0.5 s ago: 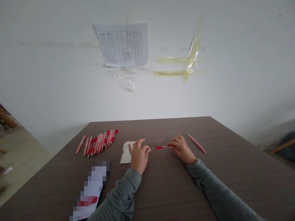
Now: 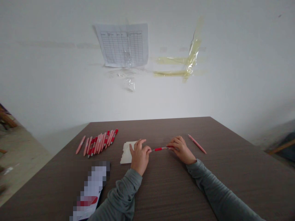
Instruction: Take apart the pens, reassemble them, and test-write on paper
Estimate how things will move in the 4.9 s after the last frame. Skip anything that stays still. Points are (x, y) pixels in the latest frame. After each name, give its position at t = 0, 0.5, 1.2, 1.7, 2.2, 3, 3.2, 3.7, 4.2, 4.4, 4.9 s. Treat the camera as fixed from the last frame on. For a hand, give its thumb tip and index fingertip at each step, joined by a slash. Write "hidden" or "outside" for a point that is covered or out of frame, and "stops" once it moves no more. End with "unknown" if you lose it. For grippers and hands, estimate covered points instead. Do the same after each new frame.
left hand: (149, 151)/(150, 152) (150, 151)/(151, 152) (150, 152)/(151, 150) (150, 151)/(152, 151) (149, 153)/(150, 149) (142, 155)/(145, 153) (142, 155)/(145, 154) (144, 155)/(145, 154) (149, 148)/(147, 150) stops

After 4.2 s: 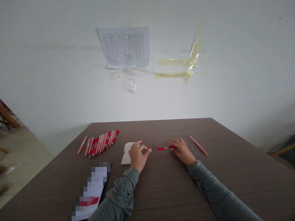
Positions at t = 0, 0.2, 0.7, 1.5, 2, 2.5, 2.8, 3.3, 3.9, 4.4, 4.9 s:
left hand: (149, 149)/(147, 151) (149, 149)/(147, 151) (150, 148)/(148, 152) (151, 151)/(151, 151) (152, 152)/(152, 152) (153, 151)/(153, 152) (152, 150)/(153, 153) (152, 151)/(152, 151) stops

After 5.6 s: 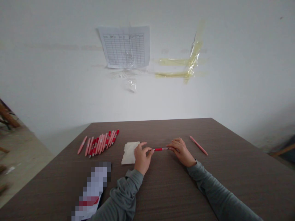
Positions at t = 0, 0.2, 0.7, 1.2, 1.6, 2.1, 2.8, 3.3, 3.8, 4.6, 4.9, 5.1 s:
red pen: (164, 149) (164, 149) (164, 149) (163, 150) (163, 150) (164, 149) (163, 151) (163, 149) (167, 147) (181, 144) stops
left hand: (152, 150)/(152, 150) (153, 150)/(153, 151) (153, 150)/(153, 150) (152, 150)/(152, 152) (152, 150)/(152, 152) (152, 150)/(152, 151) (151, 151)/(151, 153) (151, 151)/(151, 151) (154, 152)/(154, 153) (156, 160)/(155, 151) (156, 160)/(155, 152) unknown
right hand: (170, 148)/(166, 146) (170, 148)/(166, 147) (170, 147)/(166, 147) (169, 149)/(166, 149) (169, 148)/(166, 149) (169, 149)/(165, 148) (168, 150)/(164, 150) (168, 150)/(167, 149) (171, 145)/(172, 144) (189, 135)/(188, 140) stops

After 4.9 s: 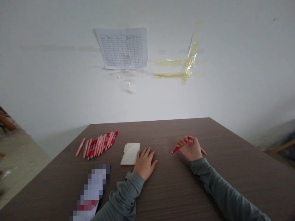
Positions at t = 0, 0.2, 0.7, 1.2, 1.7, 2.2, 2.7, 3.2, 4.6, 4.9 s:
red pen: (181, 145) (181, 145) (181, 145) (180, 145) (180, 146) (178, 144) (178, 142) (177, 143) (173, 146) (173, 146)
small white paper pad: (130, 153) (130, 153) (130, 153) (130, 153) (130, 153) (130, 155) (140, 154) (156, 158) (166, 160) (166, 160)
right hand: (189, 136)/(189, 142) (189, 135)/(188, 141) (188, 135)/(188, 141) (187, 133)/(185, 139) (180, 139)/(178, 136) (183, 136)/(176, 139) (176, 140)/(176, 142) (173, 143)/(171, 143) (167, 148)/(166, 147) (167, 148)/(166, 147)

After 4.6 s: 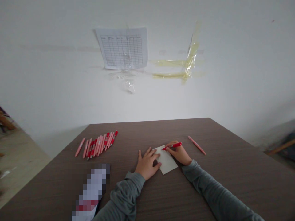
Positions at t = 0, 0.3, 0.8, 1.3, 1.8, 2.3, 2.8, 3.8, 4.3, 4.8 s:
red pen: (172, 146) (172, 146) (173, 145) (174, 145) (175, 143) (182, 141) (184, 142) (185, 142) (186, 140) (188, 138)
right hand: (167, 148)/(166, 147) (167, 148)/(166, 147) (168, 147)/(167, 148) (168, 147)/(167, 147) (170, 144)/(169, 144) (182, 136)/(179, 141) (192, 133)/(188, 139) (195, 133)/(190, 142) (194, 134)/(184, 131) (187, 135)/(186, 135)

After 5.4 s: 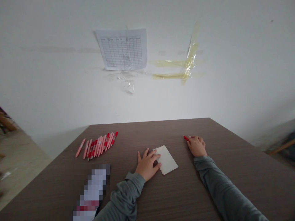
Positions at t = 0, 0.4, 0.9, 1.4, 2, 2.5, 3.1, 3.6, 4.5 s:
red pen: (189, 142) (191, 141) (191, 141) (191, 141) (193, 143) (195, 145) stops
small white paper pad: (166, 160) (166, 160) (165, 160) (147, 157) (134, 155) stops
red pen: (114, 139) (114, 139) (114, 139) (114, 139) (114, 139) (113, 140) (118, 140) (119, 140) (137, 136)
right hand: (187, 141)/(186, 138) (192, 141)/(189, 136) (193, 142)/(189, 136) (192, 141)/(189, 136) (189, 142)/(186, 135) (175, 147)/(172, 141) stops

